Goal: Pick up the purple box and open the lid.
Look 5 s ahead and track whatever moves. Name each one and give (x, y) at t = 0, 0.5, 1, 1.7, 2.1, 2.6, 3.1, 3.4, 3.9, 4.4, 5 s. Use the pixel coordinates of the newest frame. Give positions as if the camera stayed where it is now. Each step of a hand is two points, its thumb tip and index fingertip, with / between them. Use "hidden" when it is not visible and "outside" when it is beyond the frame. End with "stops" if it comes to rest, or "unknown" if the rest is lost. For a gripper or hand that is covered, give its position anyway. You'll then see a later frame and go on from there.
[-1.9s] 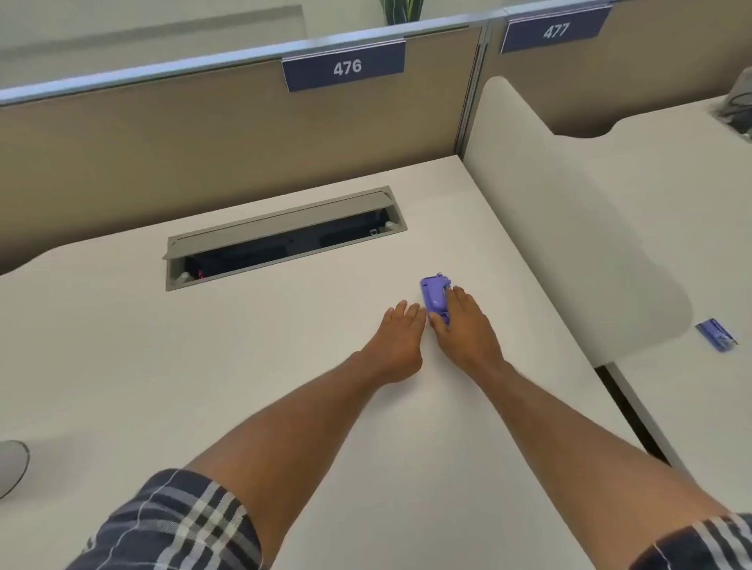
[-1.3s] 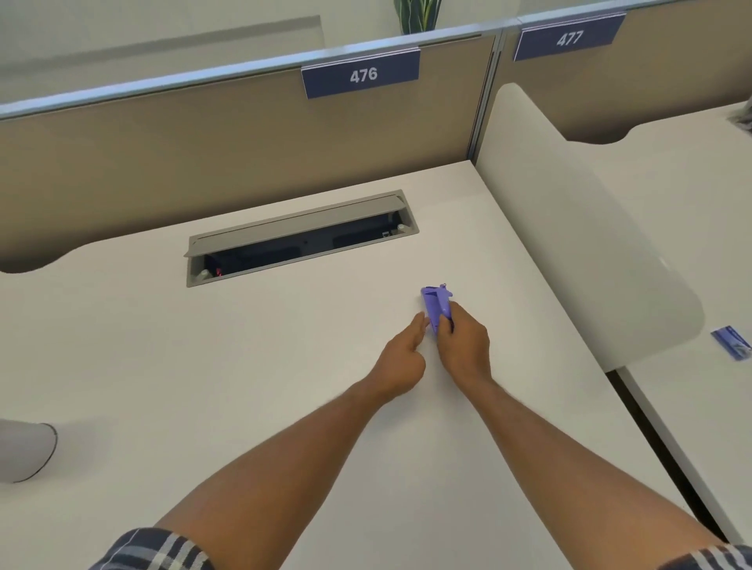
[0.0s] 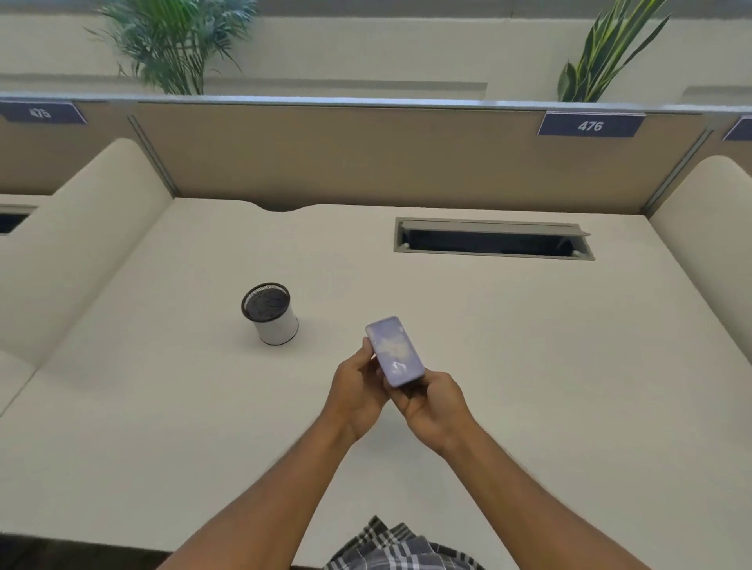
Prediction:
purple box (hole punch): (395, 353) (324, 350) (303, 342) (299, 338) (296, 345) (293, 350) (292, 346) (287, 345) (290, 345) (291, 342) (293, 338)
translucent plastic lid: (395, 350) (317, 349) (291, 338) (284, 334) (282, 342) (281, 348) (279, 343) (275, 342) (277, 341) (280, 339) (274, 331)
left hand: (375, 338)/(399, 343) (303, 334)/(329, 328) (284, 331)/(312, 329) (276, 329)/(305, 329) (278, 328)/(301, 321) (272, 324)/(293, 319) (273, 325)/(290, 317) (271, 323)/(291, 317) (274, 324)/(292, 316) (274, 323)/(293, 315) (269, 327)/(303, 325)
right hand: (403, 375)/(389, 361) (359, 356)/(352, 356) (306, 372)/(305, 357) (296, 359)/(296, 352) (304, 323)/(290, 307) (282, 313)/(270, 320) (277, 313)/(267, 315) (293, 304)/(291, 309) (292, 311)/(291, 314) (287, 313)/(290, 295) (282, 354)/(278, 333)

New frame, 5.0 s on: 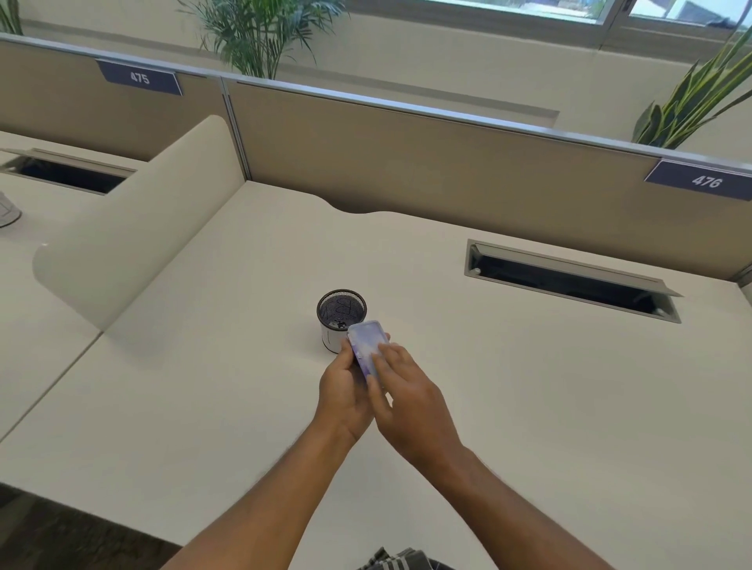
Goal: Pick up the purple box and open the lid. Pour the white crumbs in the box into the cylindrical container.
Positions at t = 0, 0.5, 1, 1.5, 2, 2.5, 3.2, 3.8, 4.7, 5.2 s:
purple box (hole punch): (371, 355) (381, 358) (379, 360) (378, 358) (343, 304) (317, 282) (325, 284) (338, 282) (335, 277) (329, 275)
translucent plastic lid: (370, 350) (417, 329) (444, 360) (446, 409) (439, 407) stops
white crumbs: hidden (381, 354) (378, 356) (377, 355) (343, 301) (321, 283) (335, 304) hidden hidden hidden
left hand: (352, 340)/(382, 343) (358, 343)/(384, 333) (357, 342)/(383, 336) (355, 340)/(383, 336) (326, 295)/(339, 290) (302, 280)/(304, 259) (319, 286)/(321, 259) (333, 287)/(338, 256) (329, 280)/(330, 250) (321, 278)/(319, 249)
right hand: (375, 377)/(371, 353) (447, 337)/(432, 349) (467, 372)/(455, 383) (466, 424)/(463, 426) (445, 360)/(441, 355) (411, 326)/(407, 319) (382, 310)/(378, 304) (356, 308)/(341, 300) (353, 305)/(342, 301) (360, 302)/(343, 292)

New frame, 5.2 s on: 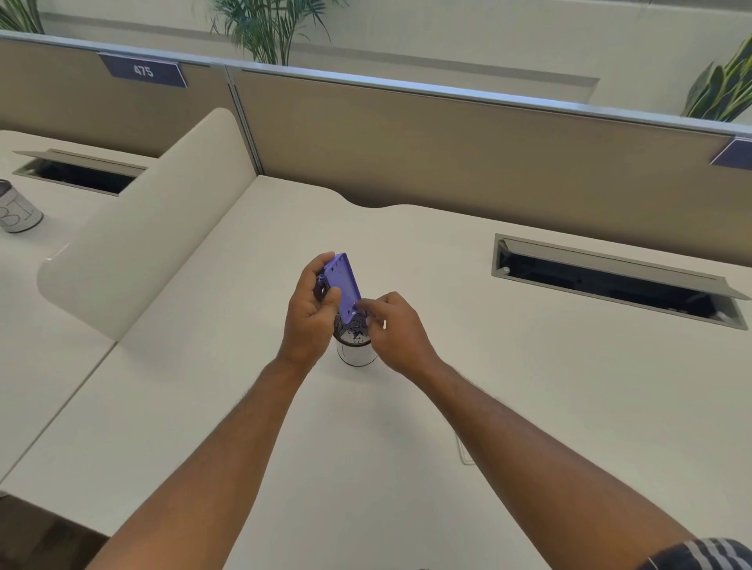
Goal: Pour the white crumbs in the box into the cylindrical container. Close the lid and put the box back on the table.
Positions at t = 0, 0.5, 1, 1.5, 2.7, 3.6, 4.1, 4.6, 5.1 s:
purple box (hole punch): (341, 288) (341, 290) (344, 289) (342, 289) (426, 409) (547, 453) (555, 426) (564, 426) (561, 414)
translucent plastic lid: (464, 449) (464, 449) (464, 449) (464, 449) (496, 459) outside (723, 507) (705, 494) (700, 483)
left hand: (332, 292)/(329, 260) (331, 295)/(328, 261) (336, 293)/(332, 261) (338, 297)/(339, 259) (408, 404)/(411, 372) (533, 441)/(541, 410) (545, 421)/(555, 393) (546, 406)/(566, 392) (541, 390)/(559, 389)
right hand: (375, 316)/(357, 305) (376, 316)/(357, 305) (376, 317)/(357, 308) (390, 323)/(373, 313) (493, 456)/(488, 442) (610, 485)/(589, 428) (588, 465)/(572, 421) (578, 482)/(568, 431) (592, 472)/(577, 426)

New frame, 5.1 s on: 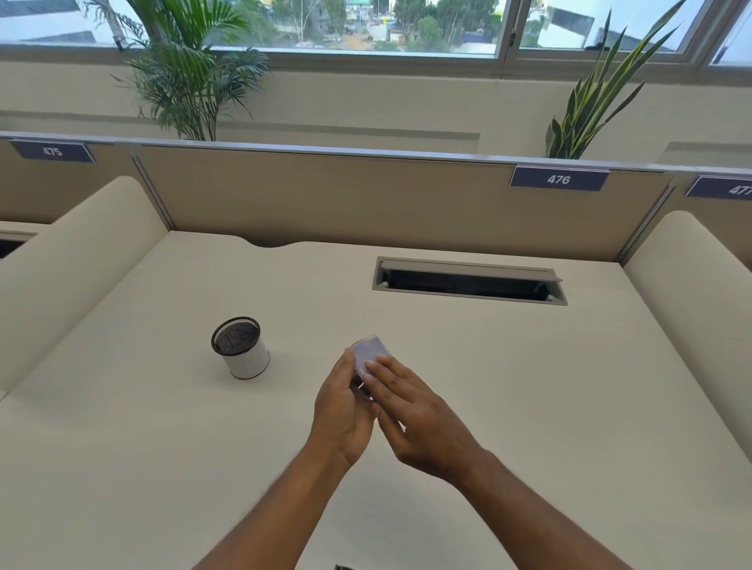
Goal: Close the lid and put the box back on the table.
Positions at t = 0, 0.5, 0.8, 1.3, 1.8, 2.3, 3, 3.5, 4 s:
purple box (hole punch): (371, 370) (373, 371) (371, 371) (372, 374) (391, 366) (399, 369) (466, 381) (543, 374) (597, 358)
left hand: (349, 352)/(374, 353) (348, 351)/(369, 354) (350, 354)/(366, 348) (347, 357)/(370, 358) (369, 372)/(372, 354) (368, 368)/(375, 354) (441, 378)/(444, 371) (531, 367)/(534, 365) (550, 366)/(550, 362)
right hand: (377, 402)/(366, 370) (376, 410)/(365, 376) (381, 409)/(365, 378) (391, 401)/(384, 374) (420, 371)/(403, 361) (431, 377)/(413, 366) (470, 412)/(479, 373) (537, 393)/(546, 373) (592, 374)/(604, 369)

